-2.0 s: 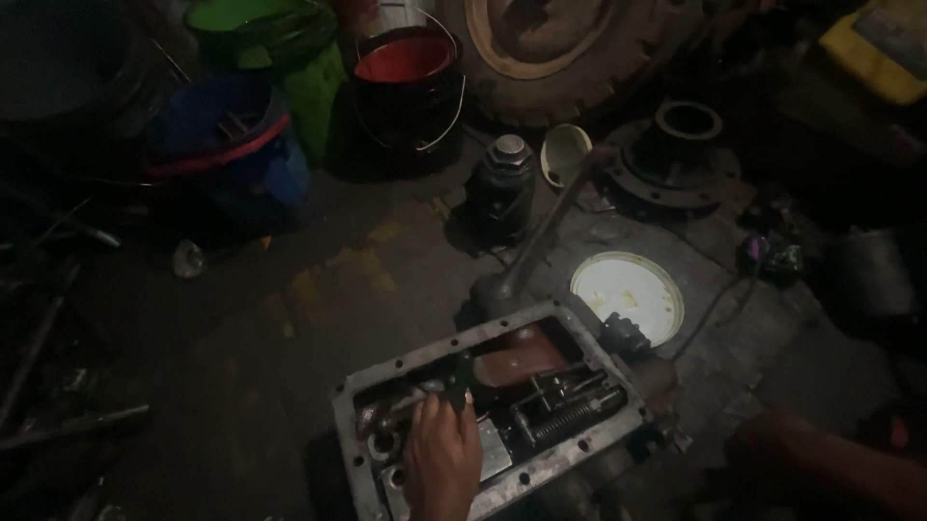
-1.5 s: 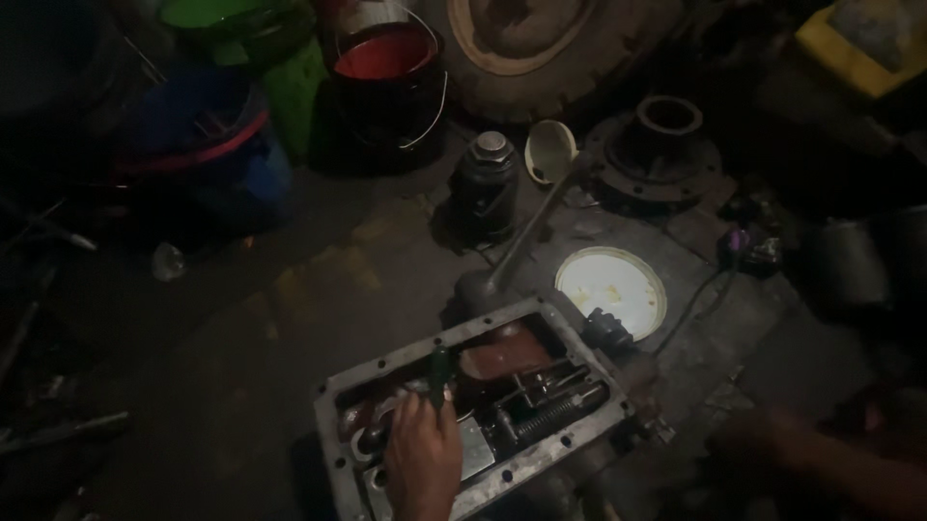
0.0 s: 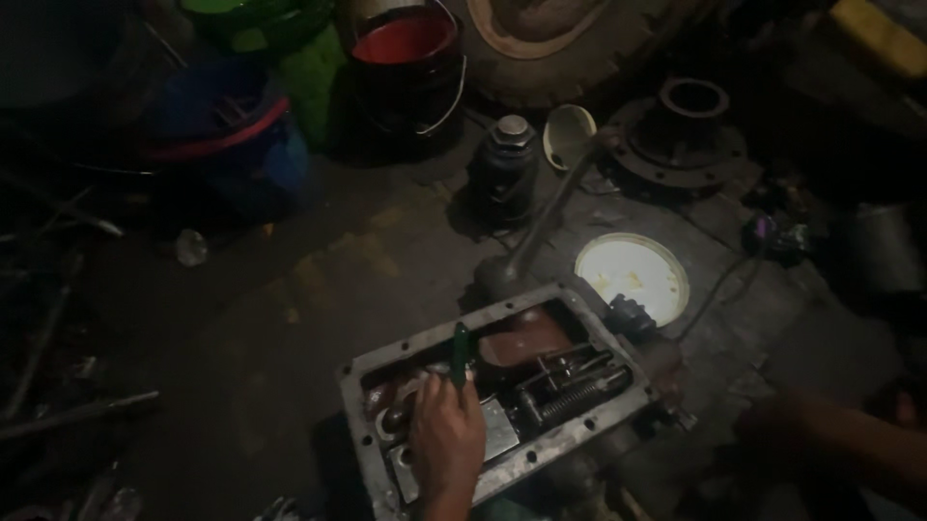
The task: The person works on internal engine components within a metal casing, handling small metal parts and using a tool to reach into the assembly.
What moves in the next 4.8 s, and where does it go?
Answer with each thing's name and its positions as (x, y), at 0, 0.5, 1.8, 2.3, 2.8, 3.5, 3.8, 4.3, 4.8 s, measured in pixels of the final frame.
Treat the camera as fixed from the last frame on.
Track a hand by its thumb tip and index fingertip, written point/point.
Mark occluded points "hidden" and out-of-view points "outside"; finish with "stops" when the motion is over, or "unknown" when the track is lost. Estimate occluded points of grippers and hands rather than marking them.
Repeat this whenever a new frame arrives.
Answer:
green-handled screwdriver: (461, 353) (446, 355) (440, 362) (416, 364) (421, 363) (479, 343) (475, 343) (464, 358) (468, 360)
left hand: (464, 378)/(461, 394) (455, 377)/(455, 388) (416, 381)/(409, 375) (378, 363)/(377, 363) (379, 363)/(379, 362) (417, 410)/(404, 400) (424, 406)/(410, 399) (428, 395)/(418, 404) (443, 393)/(430, 396)

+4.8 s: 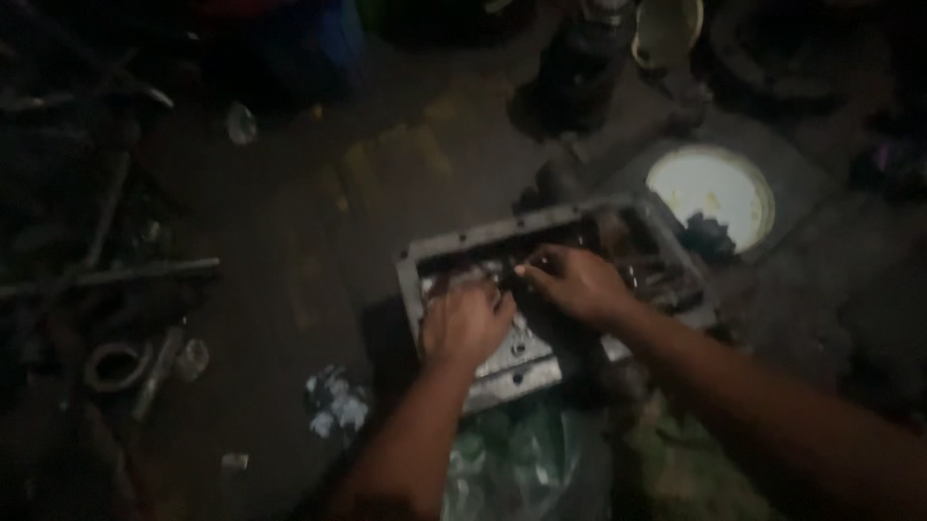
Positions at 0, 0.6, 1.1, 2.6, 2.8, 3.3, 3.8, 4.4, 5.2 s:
green-handled screwdriver: (536, 263) (545, 251) (554, 237) (527, 236) (528, 234) (530, 234) (521, 245) (514, 247) (514, 242)
left hand: (508, 292)/(491, 295) (507, 288)/(495, 290) (501, 299)/(486, 303) (486, 286)/(474, 290) (485, 284)/(476, 283) (487, 286)/(476, 291) (482, 286)/(473, 291) (486, 288)/(476, 286) (486, 292)/(475, 293)
right hand: (522, 261)/(535, 259) (525, 264)/(535, 257) (527, 245)/(541, 236) (512, 247)/(522, 239) (514, 240)/(525, 231) (511, 239)/(528, 228) (509, 253)/(521, 243) (504, 254)/(507, 244) (502, 249)/(504, 244)

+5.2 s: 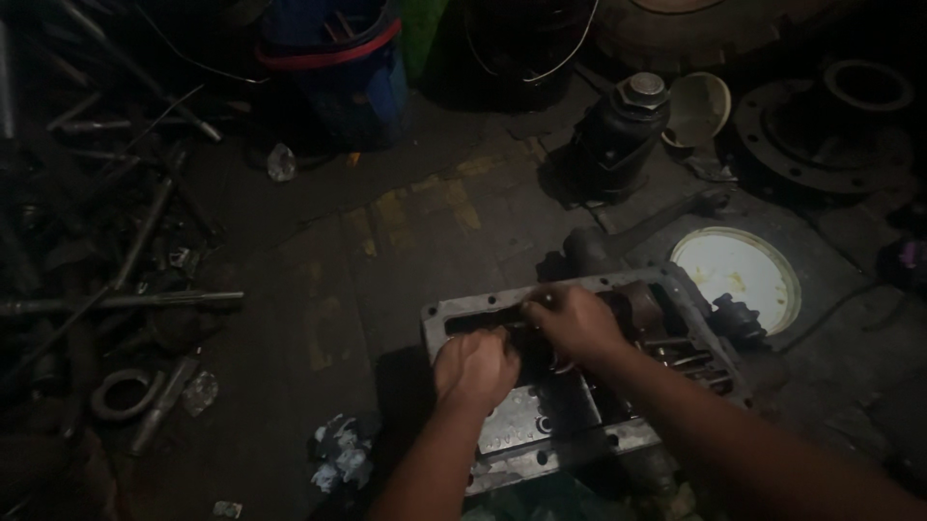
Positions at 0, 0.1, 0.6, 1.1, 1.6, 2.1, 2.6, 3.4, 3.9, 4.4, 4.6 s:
green-handled screwdriver: (543, 302) (546, 305) (549, 307) (549, 299) (547, 303) (549, 300) (552, 299) (548, 293) (556, 289) (553, 281) (552, 277)
left hand: (511, 352)/(498, 350) (511, 349)/(498, 348) (509, 346)/(498, 348) (510, 344)/(499, 343) (510, 344)/(496, 345) (509, 348)/(495, 353) (512, 346)/(497, 351) (512, 343)/(499, 344) (512, 333)/(501, 333) stops
right hand: (531, 309)/(531, 304) (531, 313)/(534, 307) (534, 314)/(536, 307) (534, 307)/(540, 301) (531, 310)/(535, 305) (529, 308)/(536, 304) (536, 307)/(538, 301) (533, 302)/(542, 297) (526, 291)/(543, 277) (533, 285)/(533, 282) (534, 286)/(538, 283)

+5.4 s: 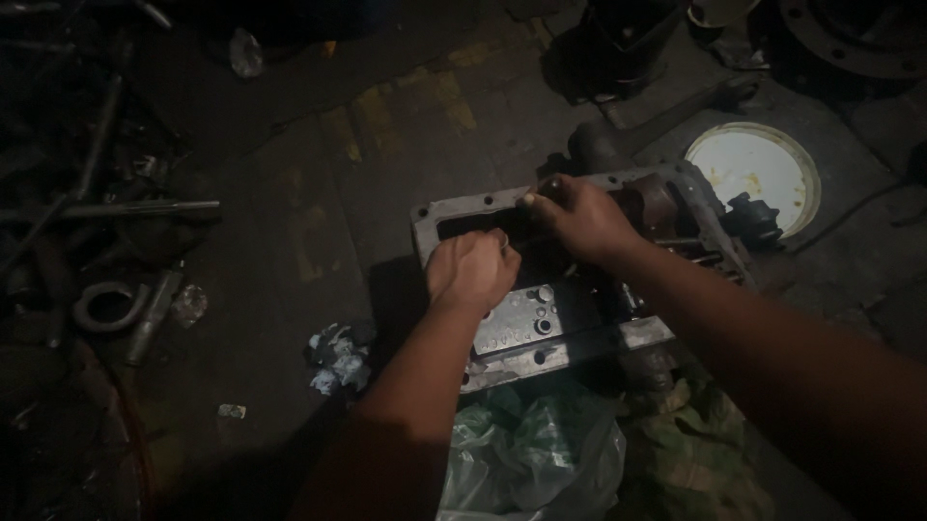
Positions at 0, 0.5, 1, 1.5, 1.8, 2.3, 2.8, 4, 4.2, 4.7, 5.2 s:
green-handled screwdriver: (549, 190) (547, 192) (547, 195) (552, 195) (553, 198) (556, 198) (540, 201) (479, 249) (496, 240) (562, 218) (624, 223)
small whitish rag scrap: (504, 242) (500, 242) (502, 241) (501, 243) (499, 238) (427, 204) (429, 204) (421, 202) (420, 205) (427, 203) (490, 255)
left hand: (510, 251)/(495, 253) (508, 249)/(495, 254) (506, 252)/(494, 257) (511, 249)/(502, 252) (503, 248)/(492, 252) (437, 212)/(432, 209) (437, 215)/(431, 209) (425, 208)/(422, 203) (426, 211)/(424, 201) (433, 210)/(428, 200) (554, 293)/(550, 272)
right hand: (531, 201)/(541, 200) (528, 206)/(536, 205) (527, 208)/(535, 204) (530, 207)/(538, 204) (531, 211)/(540, 207) (533, 210)/(536, 209) (514, 209)/(524, 208) (463, 262)/(474, 247) (478, 258)/(491, 250) (538, 234)/(538, 235) (598, 251)/(601, 237)

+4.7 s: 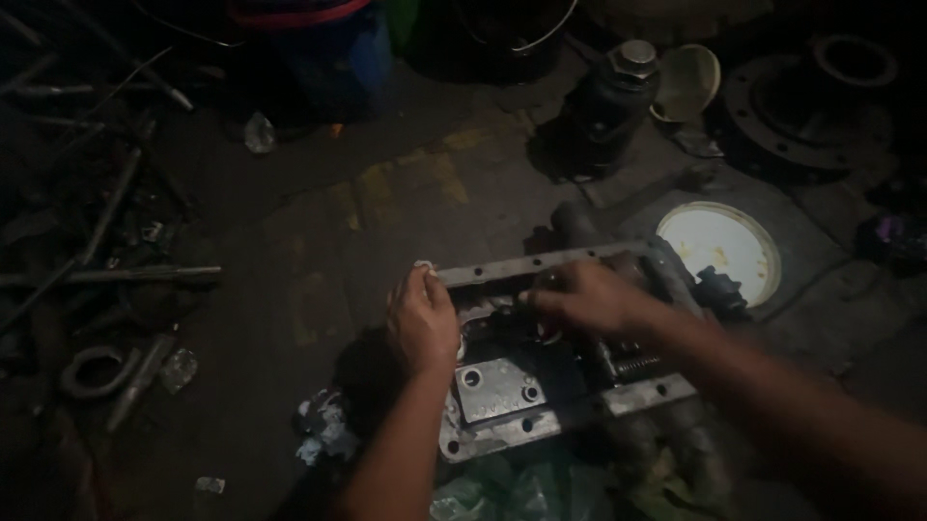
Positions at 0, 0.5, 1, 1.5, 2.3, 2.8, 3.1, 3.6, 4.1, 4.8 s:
green-handled screwdriver: (550, 284) (608, 291) (623, 297) (701, 235) (681, 290) (726, 247) (689, 273) (699, 252) (710, 255) (680, 228)
small whitish rag scrap: (424, 268) (484, 318) (548, 372) (630, 270) (579, 346) (540, 347) (541, 354) (549, 362) (584, 353) (611, 306)
left hand: (431, 274)/(425, 265) (545, 355)/(541, 334) (542, 383)/(541, 358) (631, 264)/(615, 256) (580, 338)/(565, 320) (544, 335)/(530, 320) (545, 348)/(531, 335) (551, 356)/(538, 338) (585, 350)/(569, 333) (607, 308)/(595, 294)
right hand: (529, 299)/(529, 299) (585, 317)/(587, 302) (607, 321)/(616, 293) (675, 229)/(671, 253) (662, 320)/(660, 294) (696, 261)/(700, 272) (665, 298)/(662, 302) (667, 265)/(685, 300) (677, 266)/(692, 291) (657, 246)/(667, 258)

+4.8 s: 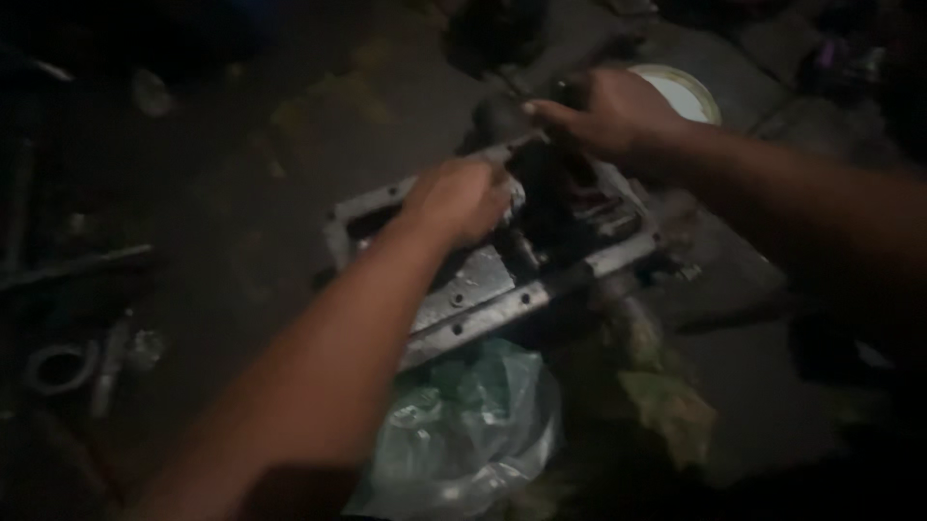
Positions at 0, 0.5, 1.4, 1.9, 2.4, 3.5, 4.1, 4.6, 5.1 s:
green-handled screwdriver: (565, 95) (574, 114) (564, 158) (539, 132) (524, 150) (539, 164) (573, 110) (568, 133) (551, 207)
left hand: (504, 199)/(499, 188) (510, 186)/(502, 163) (537, 204)/(526, 186) (506, 202)/(499, 190) (500, 195)/(504, 170) (504, 242)/(502, 240) (507, 243)/(506, 235) (508, 252)/(512, 244) (516, 229)/(515, 237)
right hand: (539, 120)/(562, 134) (544, 124)/(576, 141) (547, 184)/(557, 172) (522, 155)/(546, 144) (500, 178)/(518, 153) (524, 196)/(551, 200) (540, 133)/(560, 145) (548, 155)/(567, 142) (575, 233)/(576, 228)

